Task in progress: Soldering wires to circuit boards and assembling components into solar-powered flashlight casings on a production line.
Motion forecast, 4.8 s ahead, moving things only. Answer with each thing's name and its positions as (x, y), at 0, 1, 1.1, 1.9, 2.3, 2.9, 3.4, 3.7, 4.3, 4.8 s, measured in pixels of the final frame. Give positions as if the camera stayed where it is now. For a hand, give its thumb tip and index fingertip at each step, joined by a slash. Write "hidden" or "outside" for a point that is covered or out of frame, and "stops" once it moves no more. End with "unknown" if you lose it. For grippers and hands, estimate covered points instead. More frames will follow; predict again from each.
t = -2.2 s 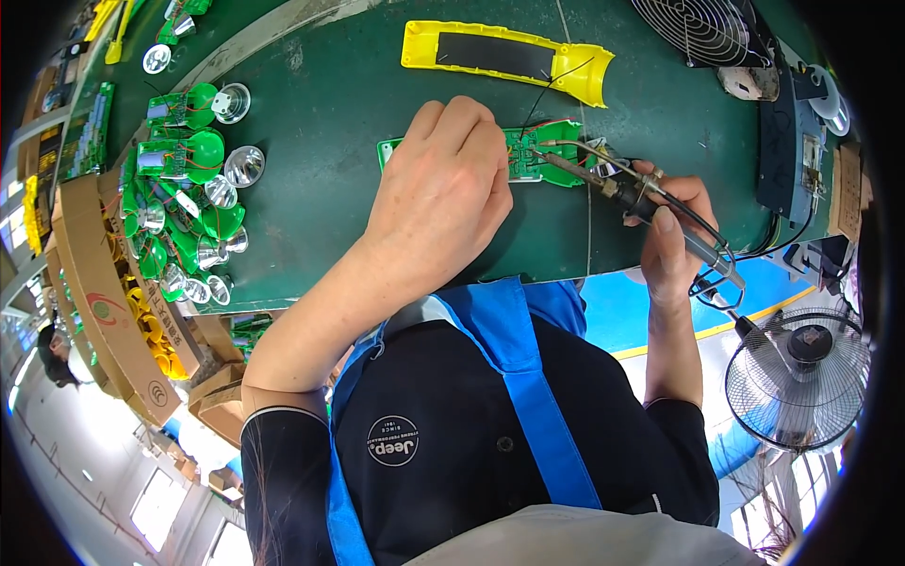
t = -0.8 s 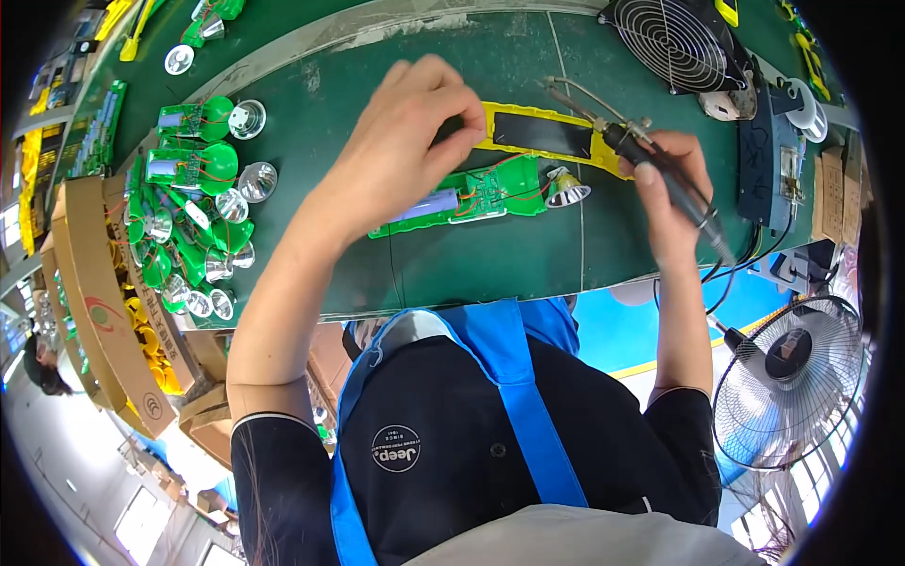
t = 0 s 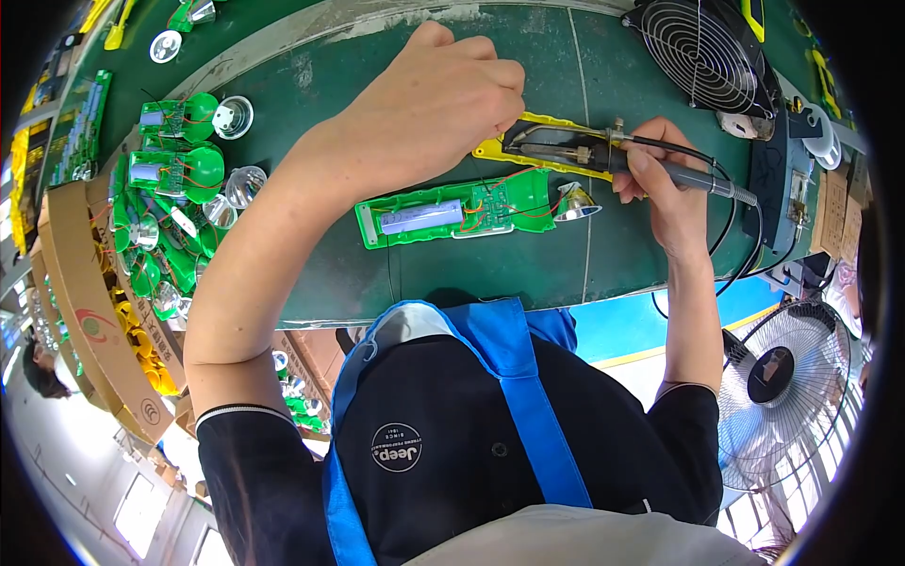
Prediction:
soldering iron with solder feed tube: (636, 163) (640, 172) (640, 172) (658, 180) (682, 163) (671, 171) (664, 185) (662, 186) (686, 197) (684, 198)
yellow solar casing half: (544, 146) (547, 141) (546, 143) (554, 141) (565, 143) (510, 150) (504, 149) (503, 150) (506, 147) (509, 144)
left hand: (490, 124)/(486, 122) (491, 121)/(490, 121) (491, 121)/(490, 122) (483, 125)/(483, 121) (515, 163)/(516, 155) (532, 174)/(539, 169) (529, 160)/(524, 160) (529, 160)/(524, 160) unknown
right hand: (632, 147)/(629, 148) (626, 155)/(625, 153) (625, 155)/(625, 153) (669, 178)/(656, 161) (692, 169)/(687, 141) (683, 169)/(666, 141) (660, 171)/(650, 166) (655, 173)/(649, 169) (701, 190)/(682, 182) (702, 195)/(682, 182)

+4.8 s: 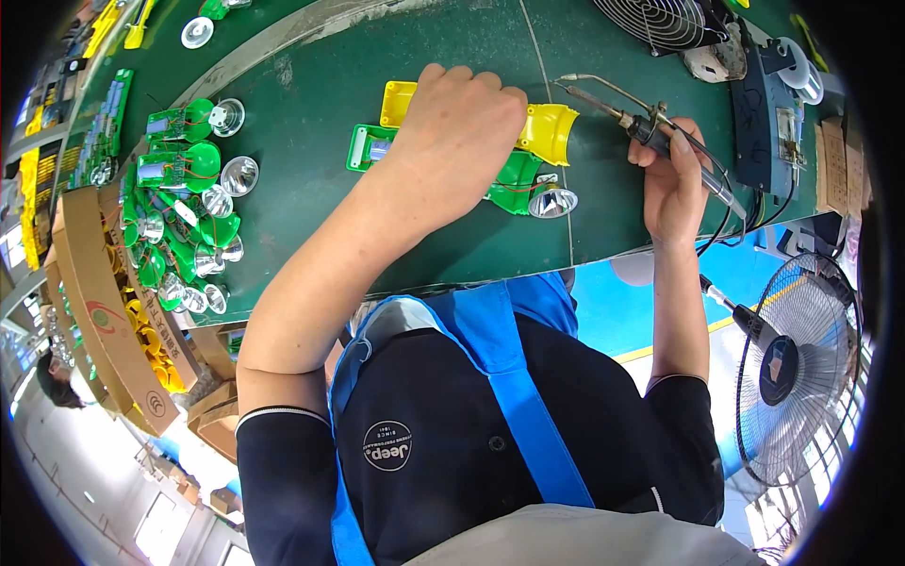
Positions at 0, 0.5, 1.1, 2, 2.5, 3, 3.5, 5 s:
soldering iron with solder feed tube: (662, 143) (656, 130) (665, 189) (650, 171) (604, 168) (606, 174) (612, 182) (700, 188)
yellow solar casing half: (481, 117) (483, 103) (483, 103) (483, 103) (483, 103) (483, 103) (483, 103) outside
green casing half with circuit board: (450, 164) (450, 164) (450, 164) (450, 164) (450, 164) (450, 164) (450, 164) outside
left hand: (499, 119)/(490, 117) (363, 207)/(346, 201) (444, 173)/(450, 164) (457, 184)/(459, 177) (444, 179)/(449, 171) (446, 178)/(452, 170) (446, 184)/(449, 178) outside
right hand: (679, 135)/(657, 128) (677, 129)/(649, 120) (669, 182)/(658, 174) (667, 160)/(648, 151) (605, 150)/(602, 155) (604, 158)/(603, 156) (620, 164)/(611, 163) (724, 196)/(709, 169)

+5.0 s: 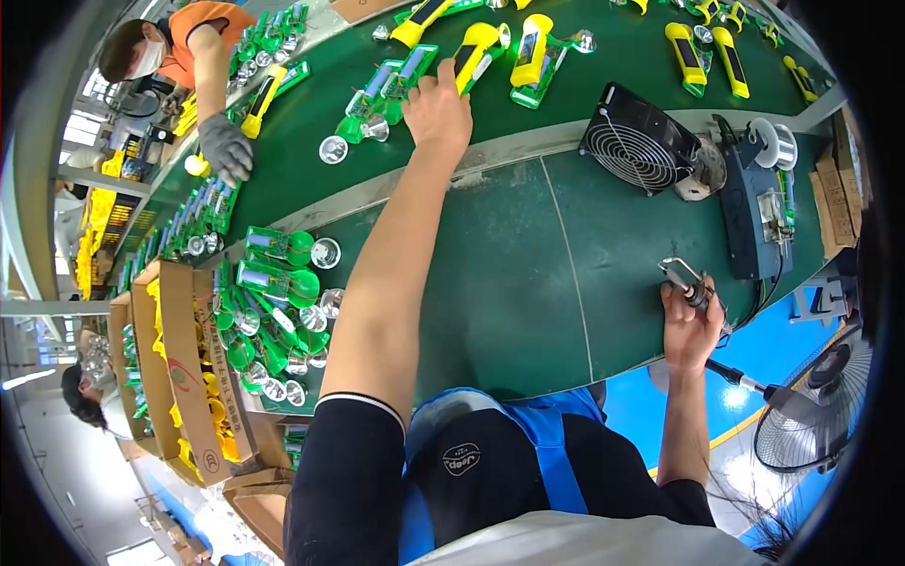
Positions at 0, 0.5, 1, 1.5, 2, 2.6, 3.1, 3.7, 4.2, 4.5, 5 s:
soldering iron with solder feed tube: (696, 293) (658, 252) (634, 229) (638, 245) (662, 264) (699, 286) (634, 279) (612, 289) (583, 246) (619, 271) (728, 417)
yellow solar casing half: (471, 54) (497, 63) (497, 63) (497, 63) (497, 63) (497, 63) (497, 63) (497, 63) (497, 63) (497, 63) hidden
green casing half with circuit board: (482, 64) (500, 82) (500, 82) (500, 82) (500, 82) (500, 82) (500, 82) (500, 82) (500, 82) (500, 82) hidden
yellow solar casing half: hidden hidden hidden hidden (374, 273) (529, 244) (562, 289) (531, 277) stops
yellow solar casing half: hidden hidden hidden hidden hidden (501, 232) (472, 260) stops
bunch of yellow solar casing halves: hidden hidden (177, 281) (179, 306) (371, 244) (503, 180) (522, 180) (487, 179) stops
green casing half with circuit board: (406, 78) (406, 78) (406, 78) (406, 78) (406, 78) (406, 78) (406, 78) (424, 70) (369, 310) (502, 338) (522, 325)
left hand: (469, 97)/(450, 60) (181, 314)/(164, 302) (190, 320)/(156, 257) (190, 333)/(167, 308) (356, 290)/(341, 215) (507, 289)/(505, 258) (483, 138)/(472, 117) (421, 76)/(430, 34) (368, 327)/(358, 277) (494, 392)/(466, 320) (468, 373)/(486, 360)
right hand: (717, 293)/(701, 274) (680, 252)/(658, 252) (651, 226)/(633, 226) (654, 242)/(633, 235) (682, 262)/(663, 247) (716, 285)/(700, 270) (646, 285)/(637, 261) (599, 278)/(596, 260) (583, 233)/(577, 218) (627, 268)/(622, 243) (732, 444)/(741, 414)

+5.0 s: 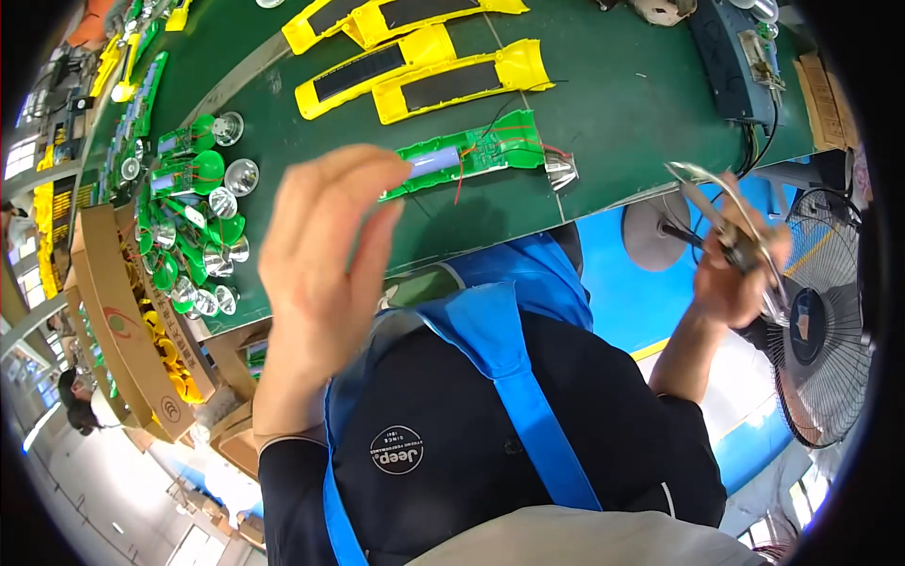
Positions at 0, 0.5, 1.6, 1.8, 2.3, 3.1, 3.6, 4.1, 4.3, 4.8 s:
soldering iron with solder feed tube: (738, 248) (662, 165) (601, 187) (600, 187) (627, 176) (596, 85) (603, 111) (575, 104) (569, 102) (566, 108)
yellow solar casing half: (460, 83) (460, 83) (460, 83) (460, 83) (460, 83) (450, 80) (492, 102) (486, 105) stops
left hand: (384, 204)/(396, 169) (468, 177)/(470, 166) (457, 165)/(453, 157) (456, 165)/(454, 158) (456, 166)/(455, 149) (467, 120)/(453, 119) (420, 105)/(420, 99) (435, 109)/(429, 101) stops
right hand: (753, 281)/(752, 246) (680, 167)/(661, 153) (586, 174)/(593, 170) (591, 175)/(594, 172) (623, 159)/(615, 154) (559, 74)/(584, 41) (582, 117)/(598, 82) (571, 86)/(570, 93) (558, 86)/(560, 92) (553, 94)/(557, 97)

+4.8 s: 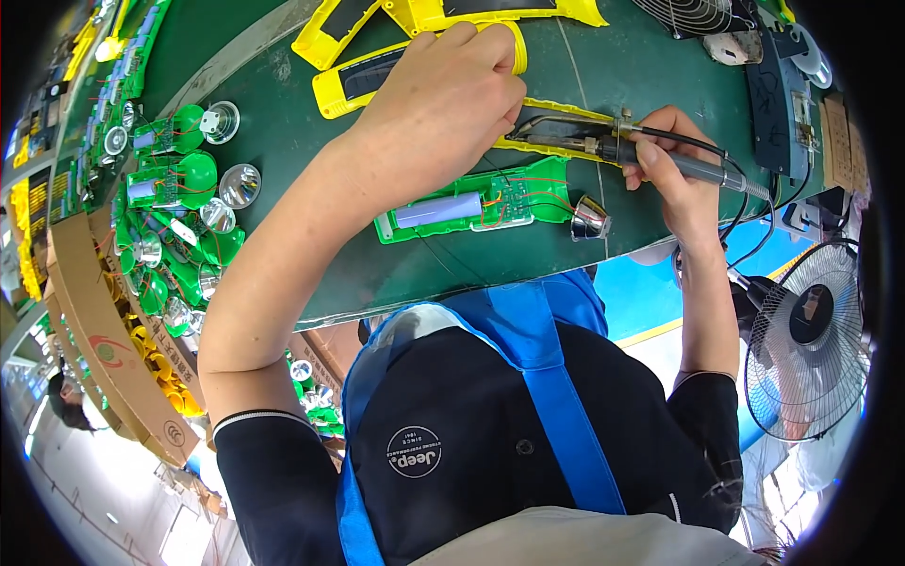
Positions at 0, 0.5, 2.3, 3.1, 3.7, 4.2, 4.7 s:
soldering iron with solder feed tube: (646, 157) (657, 168) (695, 160) (699, 156) (680, 156) (710, 161) (689, 152)
yellow solar casing half: (556, 130) (566, 132) (582, 133) (527, 136) stops
left hand: (501, 117)/(496, 109) (497, 124)/(492, 116) (517, 160)/(523, 154) (535, 150)/(543, 141) (544, 143)/(533, 146) (549, 143)/(534, 144) (518, 153)/(529, 144)
right hand: (640, 140)/(636, 137) (664, 151)/(652, 144) (705, 157)/(693, 134) (721, 145)/(698, 140) (673, 147)/(670, 141) (724, 170)/(713, 144) (706, 173)/(691, 138)

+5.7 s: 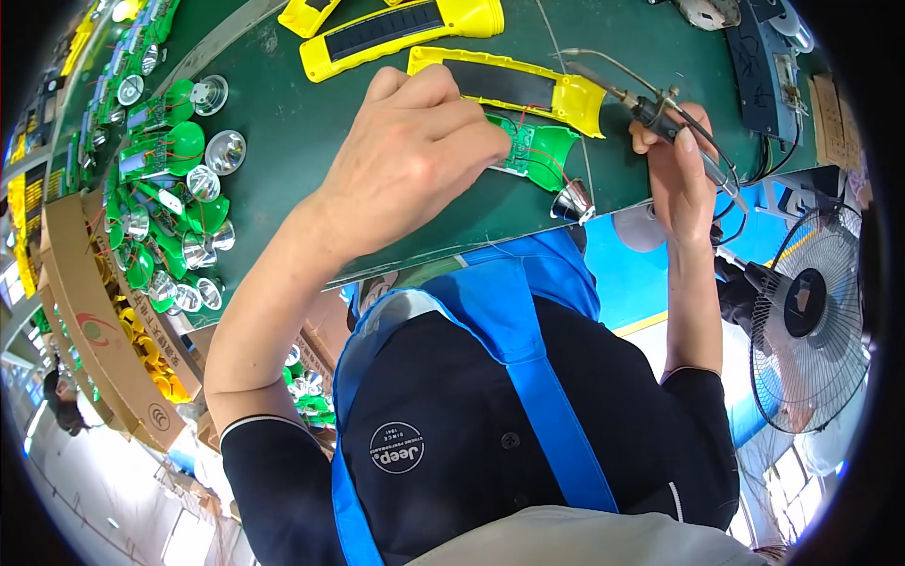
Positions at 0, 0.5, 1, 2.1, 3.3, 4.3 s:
soldering iron with solder feed tube: (669, 130) (643, 145) (644, 157) (533, 1) (733, 80) (634, 68)
yellow solar casing half: (506, 83) (506, 83) (506, 83) (490, 129) outside outside
yellow solar casing half: (397, 28) (397, 28) (397, 28) (397, 28) (581, 58) (511, 73)
green casing half with circuit board: (492, 141) (492, 141) (492, 141) (489, 168) outside outside
left hand: (479, 166)/(490, 157) (474, 153)/(478, 149) (475, 156)/(481, 149) (448, 173)/(458, 131) (550, 112)/(559, 63) outside
right hand: (694, 132)/(666, 115) (640, 130)/(632, 130) (639, 142)/(634, 137) outside (771, 113)/(743, 74) (644, 69)/(622, 44)

